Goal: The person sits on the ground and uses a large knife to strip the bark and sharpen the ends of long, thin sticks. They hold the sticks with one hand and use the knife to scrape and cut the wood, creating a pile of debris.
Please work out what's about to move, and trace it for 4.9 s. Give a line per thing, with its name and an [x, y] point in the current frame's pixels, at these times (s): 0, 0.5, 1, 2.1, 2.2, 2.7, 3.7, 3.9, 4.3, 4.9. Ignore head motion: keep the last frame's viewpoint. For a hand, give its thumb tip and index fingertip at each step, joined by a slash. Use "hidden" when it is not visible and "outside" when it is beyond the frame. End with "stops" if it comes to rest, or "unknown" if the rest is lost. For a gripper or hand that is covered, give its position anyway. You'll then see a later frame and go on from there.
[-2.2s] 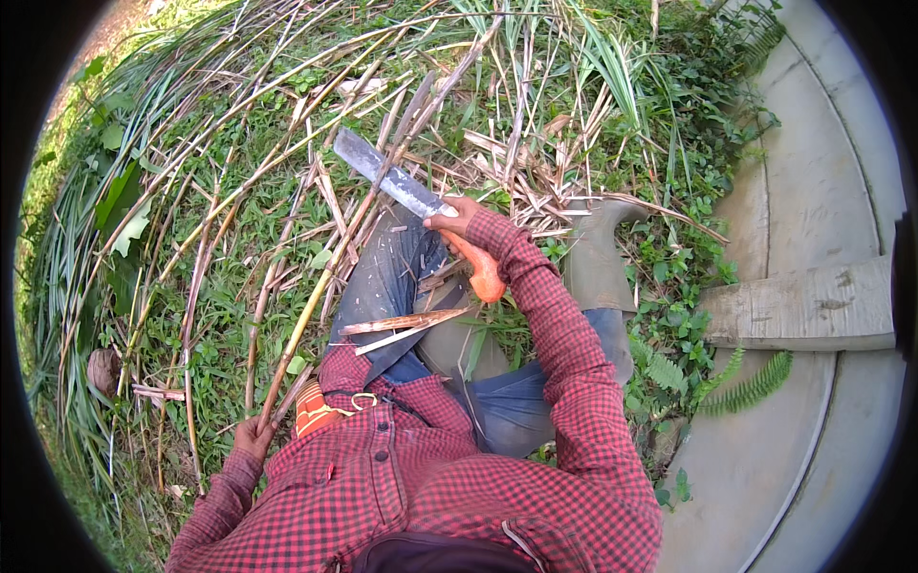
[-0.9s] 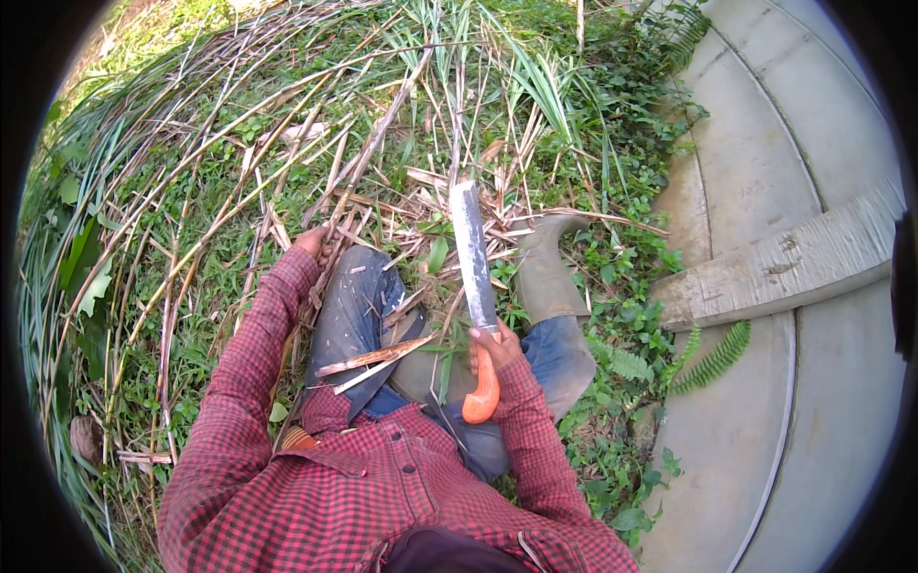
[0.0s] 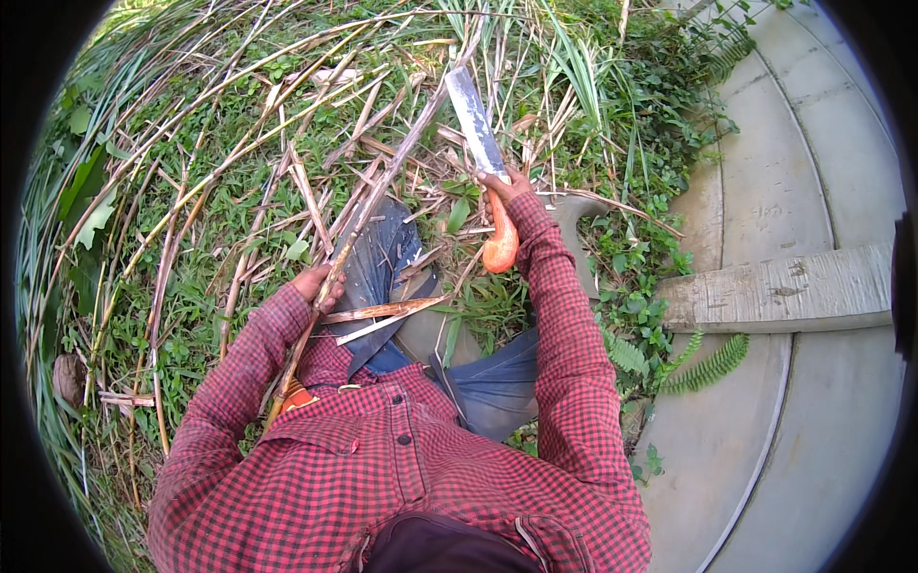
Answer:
machete with orange handle: [488, 158] [461, 175] [406, 217] [481, 260] [482, 260] [474, 261] [470, 268] [465, 258] [467, 230] [380, 210]
long thin cane stalk: [370, 205] [362, 217] [363, 212] [400, 154] [402, 155] [393, 170] [404, 151] [404, 151] [358, 201] [333, 208]
grey-purple dry husk strip: [360, 133] [360, 133] [360, 133] [360, 133] [360, 133] [360, 133] [351, 133] [263, 173] [251, 220] [251, 220]
left hand: [331, 259]/[341, 276] [320, 278]/[339, 294] [313, 279]/[334, 296] [379, 158]/[387, 175] [381, 159]/[388, 176] [386, 157]/[399, 168] [325, 169]/[332, 175] [255, 210]/[244, 194] [298, 340]/[290, 343] [281, 325]/[275, 348]
right hand: [481, 175]/[488, 176] [464, 203]/[467, 203] [411, 246]/[415, 237] [474, 296]/[476, 287] [475, 297]/[476, 287] [469, 299]/[470, 289] [461, 302]/[463, 295] [463, 298]/[465, 288] [461, 245]/[462, 241] [382, 222]/[387, 219]

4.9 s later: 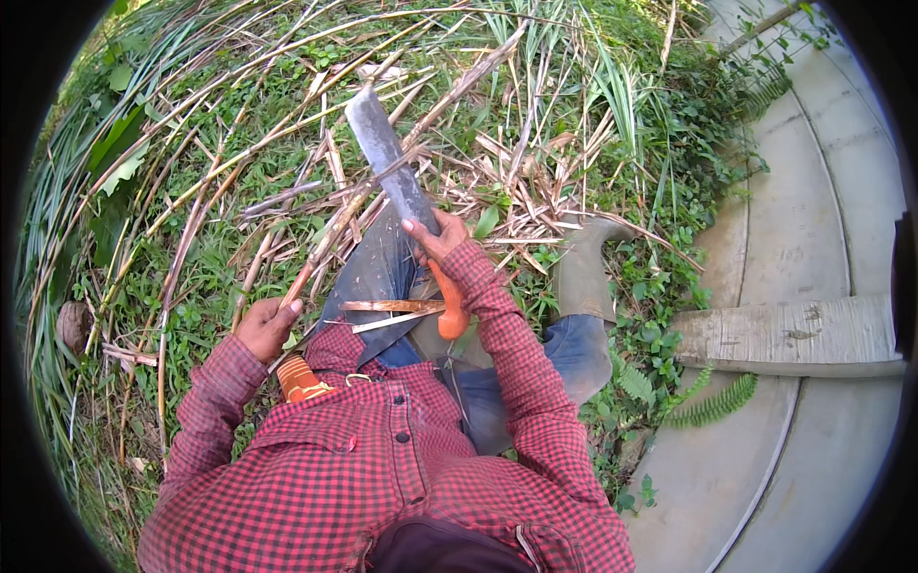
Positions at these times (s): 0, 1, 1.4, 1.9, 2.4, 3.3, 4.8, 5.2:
machete with orange handle: [412, 205] [472, 230] [434, 249] [529, 298] [496, 248] [454, 210] [434, 187] [500, 238]
long thin cane stalk: [376, 182] [462, 145] [426, 159] [404, 195] [406, 196] [403, 189] [417, 147] [401, 177]
left hand: [298, 302]/[289, 324] [362, 253]/[369, 271] [349, 261]/[354, 255] [395, 201]/[389, 197] [372, 205]/[377, 212] [339, 265]/[343, 283] [298, 268]/[310, 301] [317, 278]/[326, 275]
right hand: [412, 216]/[418, 215] [455, 239]/[473, 238] [445, 259]/[464, 254] [525, 299]/[525, 303] [490, 243]/[501, 226] [456, 215]/[457, 192] [434, 196]/[434, 171] [499, 234]/[503, 218]

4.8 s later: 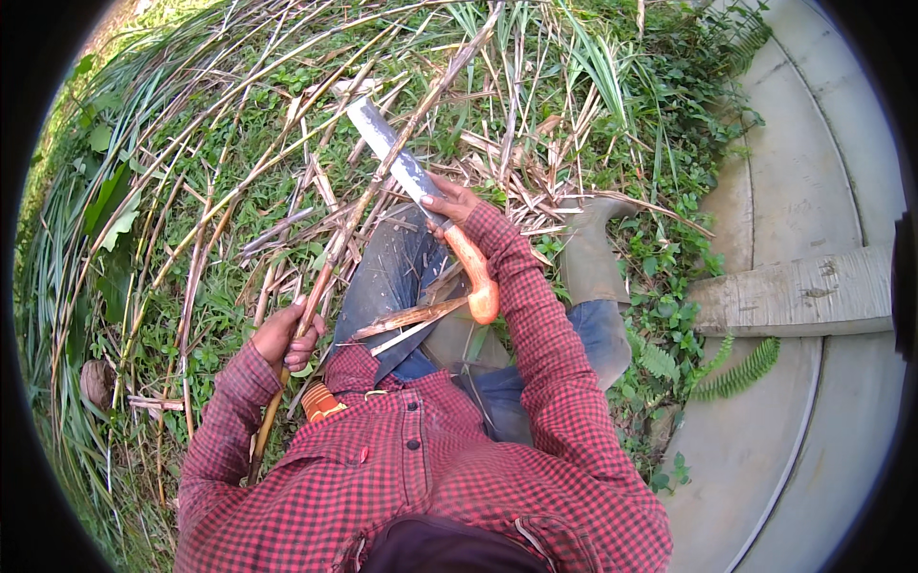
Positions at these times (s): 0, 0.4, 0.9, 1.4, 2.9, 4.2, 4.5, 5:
machete with orange handle: [425, 198] [500, 237] [524, 272] [513, 269] [442, 217] [437, 238] [442, 248] [482, 272]
long thin cane stalk: [373, 186] [382, 202] [399, 184] [377, 186] [385, 228] [408, 201] [402, 202] [386, 229]
left hand: [302, 300]/[319, 330] [324, 304]/[333, 300] [401, 179]/[394, 178] [375, 187]/[368, 211] [352, 293]/[352, 315] [360, 313]/[359, 336] [349, 306]/[354, 329] [328, 331]/[338, 334]
right hand: [425, 207]/[423, 181] [498, 233]/[501, 216] [526, 274]/[532, 251] [513, 274]/[522, 249] [435, 221]/[444, 217] [441, 224]/[455, 216] [441, 242]/[456, 234] [477, 271]/[482, 276]

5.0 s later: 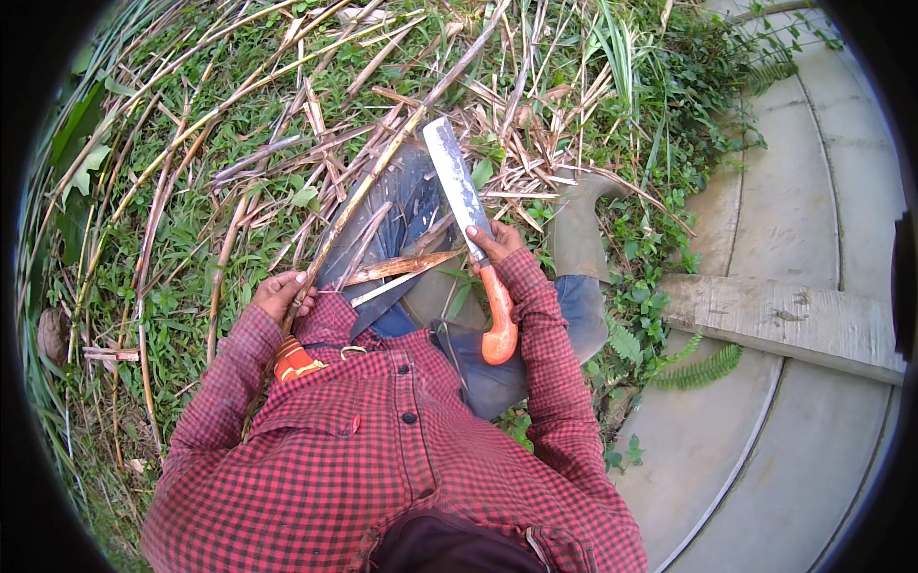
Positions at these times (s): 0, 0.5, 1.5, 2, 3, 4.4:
machete with orange handle: [473, 229] [473, 242] [465, 262] [477, 261] [425, 225] [408, 195]
long thin cane stalk: [377, 169] [360, 177] [384, 155] [372, 151] [315, 197] [364, 151]
left hand: [300, 276]/[310, 279] [265, 271]/[269, 263] [396, 126]/[400, 145] [345, 125]/[354, 130] [260, 298]/[255, 312] [295, 280]/[290, 276]
right hand: [469, 228]/[471, 232] [472, 245]/[471, 245] [466, 269]/[464, 267] [475, 266]/[473, 265] [420, 231]/[423, 231] [412, 195]/[415, 187]

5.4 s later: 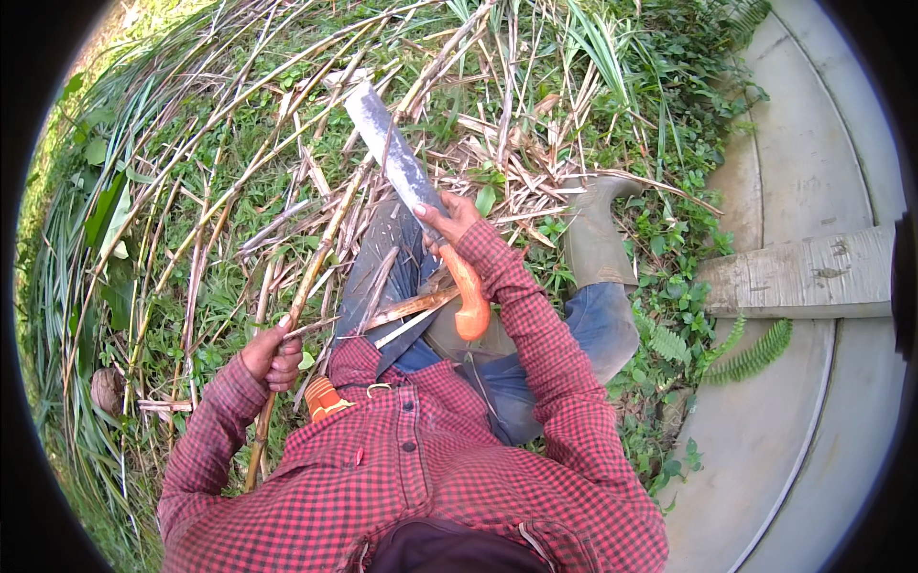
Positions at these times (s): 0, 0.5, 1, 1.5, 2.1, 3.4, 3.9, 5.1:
machete with orange handle: [423, 201] [453, 194] [356, 235] [472, 149] [432, 205] [537, 184] [502, 211] [425, 262]
long thin cane stalk: [351, 191] [348, 151] [392, 172] [414, 164] [438, 158] [429, 165] [363, 219] [438, 170]
left hand: [284, 315]/[280, 352] [271, 300]/[266, 309] [286, 340]/[283, 388] [294, 316]/[287, 360] [304, 334]/[295, 376] [327, 324]/[319, 345] [281, 367]/[272, 371] [365, 299]/[357, 294]
right hand: [419, 208]/[422, 208] [437, 232]/[453, 186] [418, 274]/[428, 247] [503, 197]/[509, 187] [503, 220]/[511, 205] [525, 228]/[526, 221] [490, 230]/[492, 232] [425, 276]/[428, 275]

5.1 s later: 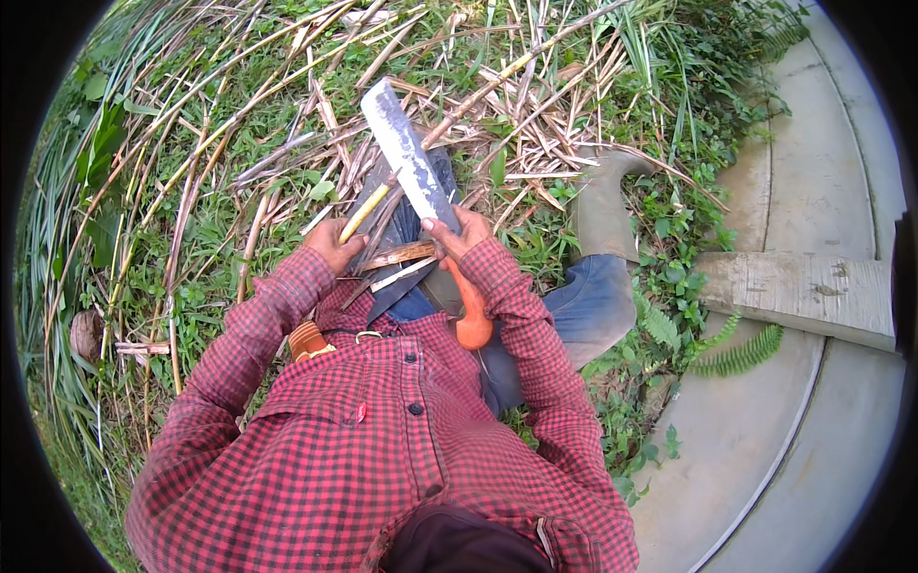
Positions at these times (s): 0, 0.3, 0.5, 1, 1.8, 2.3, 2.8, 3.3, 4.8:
machete with orange handle: [432, 205] [443, 197] [471, 191] [503, 137] [527, 144] [494, 119] [462, 161] [463, 162] [473, 169]
long thin cane stalk: [456, 113] [468, 97] [466, 101] [470, 98] [400, 122] [403, 140] [404, 142] [415, 130] [454, 119]
left hand: [363, 238]/[354, 234] [359, 236]/[347, 245] [336, 267]/[329, 283] [321, 296]/[305, 313] [266, 364]/[262, 370] [265, 367]/[262, 365] [268, 370]/[263, 366] [287, 313]/[281, 298] [304, 300]/[301, 319]
right hand: [431, 219]/[433, 219] [438, 217]/[439, 215] [478, 195]/[478, 194] [512, 141]/[520, 136] [520, 149]/[523, 151] [484, 123]/[493, 122] [467, 165]/[480, 155] [461, 173]/[470, 172] [480, 174]/[487, 171]

